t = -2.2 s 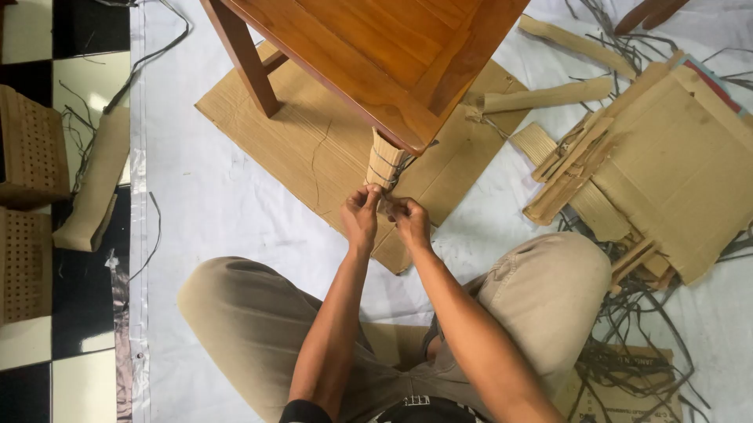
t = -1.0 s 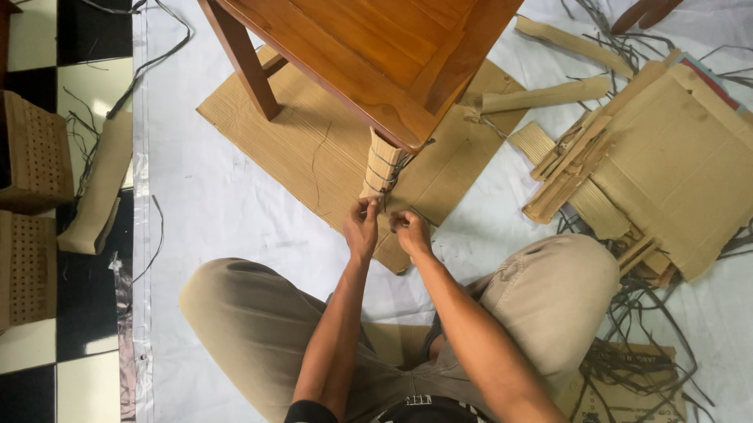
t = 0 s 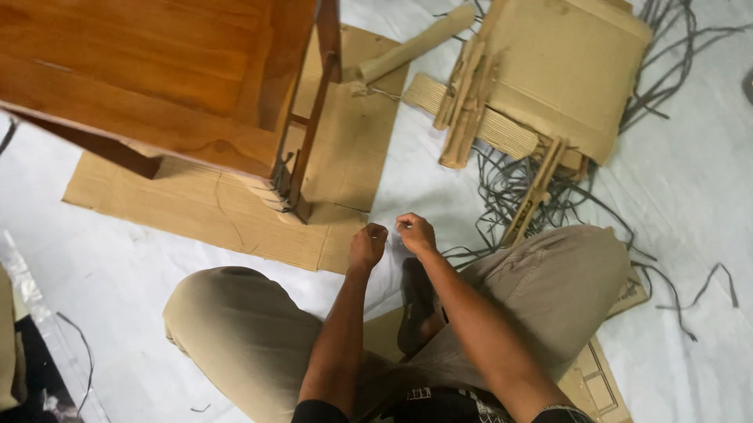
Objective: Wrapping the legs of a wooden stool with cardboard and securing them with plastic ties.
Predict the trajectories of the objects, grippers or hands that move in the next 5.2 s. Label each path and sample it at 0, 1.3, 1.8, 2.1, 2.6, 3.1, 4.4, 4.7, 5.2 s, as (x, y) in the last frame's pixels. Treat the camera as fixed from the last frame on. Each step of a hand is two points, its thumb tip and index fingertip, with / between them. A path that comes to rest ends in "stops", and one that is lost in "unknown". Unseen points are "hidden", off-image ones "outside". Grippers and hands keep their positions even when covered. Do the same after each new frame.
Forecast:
short dark plastic tie: hidden (467, 175) (388, 212) (381, 220) (372, 203) (354, 197) (319, 189) (315, 190) (319, 196)
curved black plastic tie: hidden hidden (427, 177) (412, 167) stops
left hand: (385, 232)/(384, 231) (395, 231)/(394, 228) (384, 213)/(383, 214) (378, 211)/(379, 212) (378, 213)/(379, 214) (325, 225)/(322, 217) (297, 194)/(298, 195) (307, 198)/(304, 202) (320, 195)/(318, 198)
right hand: (398, 225)/(396, 220) (463, 190)/(463, 178) (397, 221)/(392, 222) (411, 228)/(404, 229) (371, 202)/(371, 201) (348, 174)/(349, 174) (333, 180)/(334, 178) (330, 194)/(332, 191) (324, 210)/(323, 208)

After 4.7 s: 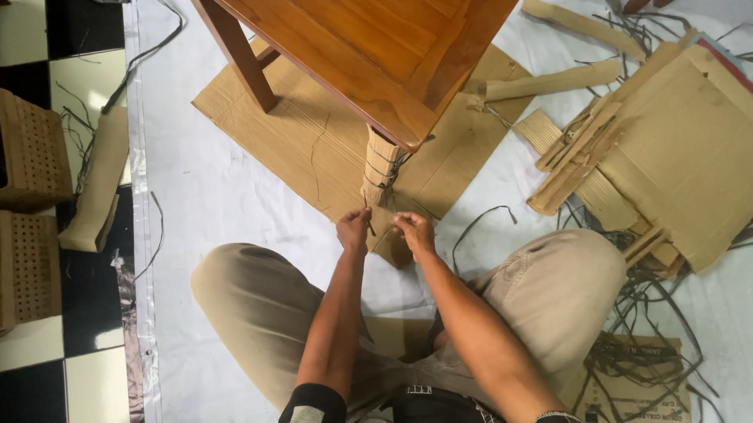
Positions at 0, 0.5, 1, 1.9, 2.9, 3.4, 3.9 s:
left hand: (370, 211)/(364, 212) (384, 214)/(380, 215) (388, 218)/(384, 216) (377, 216)/(375, 219) (378, 210)/(381, 215) (378, 222)/(376, 210) (381, 219)/(372, 208)
right hand: (395, 218)/(397, 214) (380, 229)/(380, 226) (391, 225)/(390, 218) (397, 229)/(378, 215) (385, 218)/(387, 218) (383, 220)/(381, 216) (387, 225)/(379, 219)

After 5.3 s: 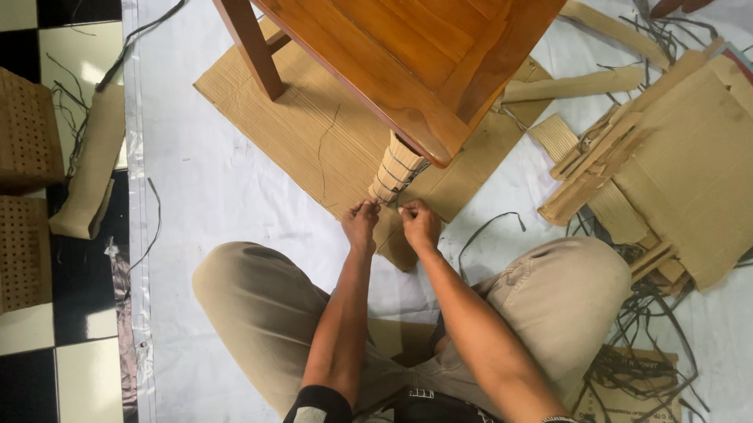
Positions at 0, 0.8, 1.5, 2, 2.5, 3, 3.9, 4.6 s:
left hand: (370, 199)/(367, 198) (379, 207)/(383, 211) (384, 206)/(386, 211) (390, 210)/(388, 210) (387, 217)/(386, 208) (376, 202)/(384, 208) (390, 206)/(389, 206) (392, 207)/(386, 206)
right hand: (401, 210)/(405, 210) (399, 215)/(401, 212) (394, 221)/(391, 220) (398, 215)/(396, 207) stops

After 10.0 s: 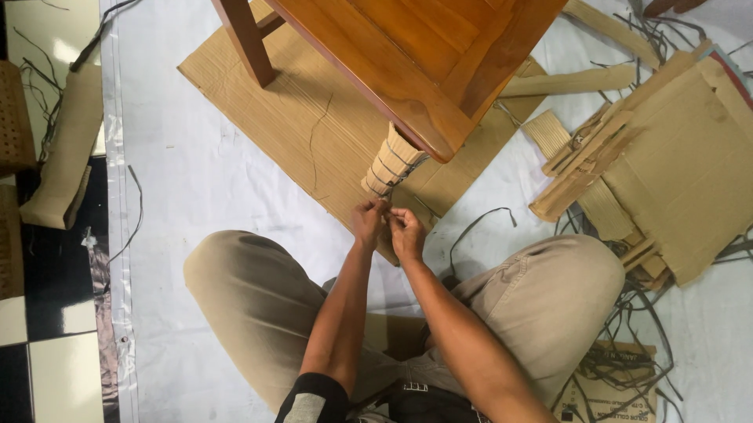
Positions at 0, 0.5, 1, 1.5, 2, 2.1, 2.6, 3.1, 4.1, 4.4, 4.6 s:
wooden stool: (402, 59) (402, 59) (402, 59) (402, 59) (405, 29) (405, 25) (399, 21) (409, 21) (466, 83) (451, 62) (466, 56)
flat cardboard mat: (348, 135) (348, 135) (348, 135) (348, 135) (348, 135) (348, 135) (348, 135) (348, 135) (418, 206) (407, 187) (407, 187)
ribbed cardboard leg wrap: (393, 163) (393, 163) (393, 163) (393, 163) (393, 163) (393, 163) (393, 163) (393, 163) (520, 204) (518, 186) (518, 186)
left hand: (385, 203)/(387, 206) (385, 203)/(383, 202) (374, 200)/(376, 200) (340, 122)/(343, 117) (311, 60)/(302, 45) (300, 47)/(285, 36) (246, 0)/(277, 9) outside (402, 123)/(379, 121) (269, 104)/(242, 115) (232, 62)/(219, 56)
right hand: (388, 216)/(390, 213) (397, 220)/(396, 217) (400, 217)/(401, 214) (463, 139)/(463, 137) (490, 108)/(495, 75) (489, 110)/(497, 79) (459, 146)/(498, 107) (470, 131)/(506, 92) (613, 120)/(616, 89) (634, 114)/(623, 113) (615, 137)/(610, 124)

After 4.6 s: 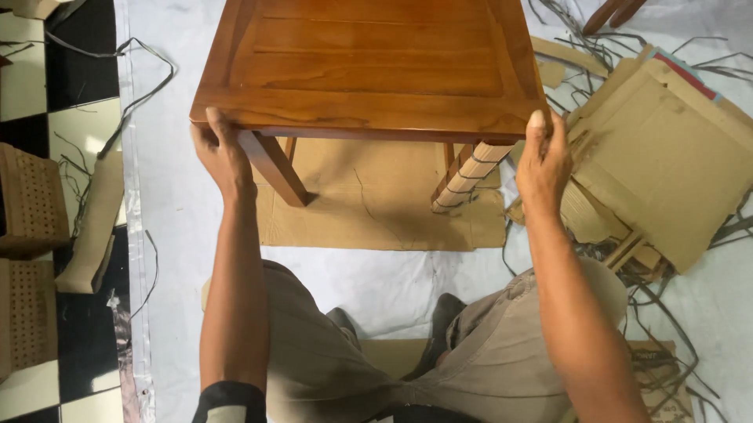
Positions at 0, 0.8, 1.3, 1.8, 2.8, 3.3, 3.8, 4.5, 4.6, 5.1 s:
wooden stool: (371, 71) (371, 57) (397, 76) (397, 92) stops
flat cardboard mat: (374, 188) (372, 174) (383, 179) (394, 192) (381, 195) stops
ribbed cardboard leg wrap: (471, 174) (472, 152) (499, 133) (513, 137) stops
folded cardboard sleeve: (485, 172) (485, 172) (485, 172) (485, 172) (534, 185) (525, 192) (419, 233) (324, 209) (323, 209) (334, 204)
left hand: (214, 109)/(208, 107) (207, 93)/(233, 93) (279, 148)/(278, 137) (330, 202)/(305, 183) (430, 279)/(426, 272) (443, 255)/(441, 243) (425, 257)/(411, 217) (340, 214)/(306, 187) (342, 213)/(307, 186) (360, 211)/(322, 180)
right hand: (535, 117)/(537, 108) (549, 87)/(536, 81) (585, 49)/(572, 45) (602, 55)/(599, 42) (518, 208)/(519, 212) (534, 211)/(532, 215) (457, 202)/(451, 210) (349, 198)/(351, 185) (347, 200)/(353, 183) (333, 212)/(346, 185)

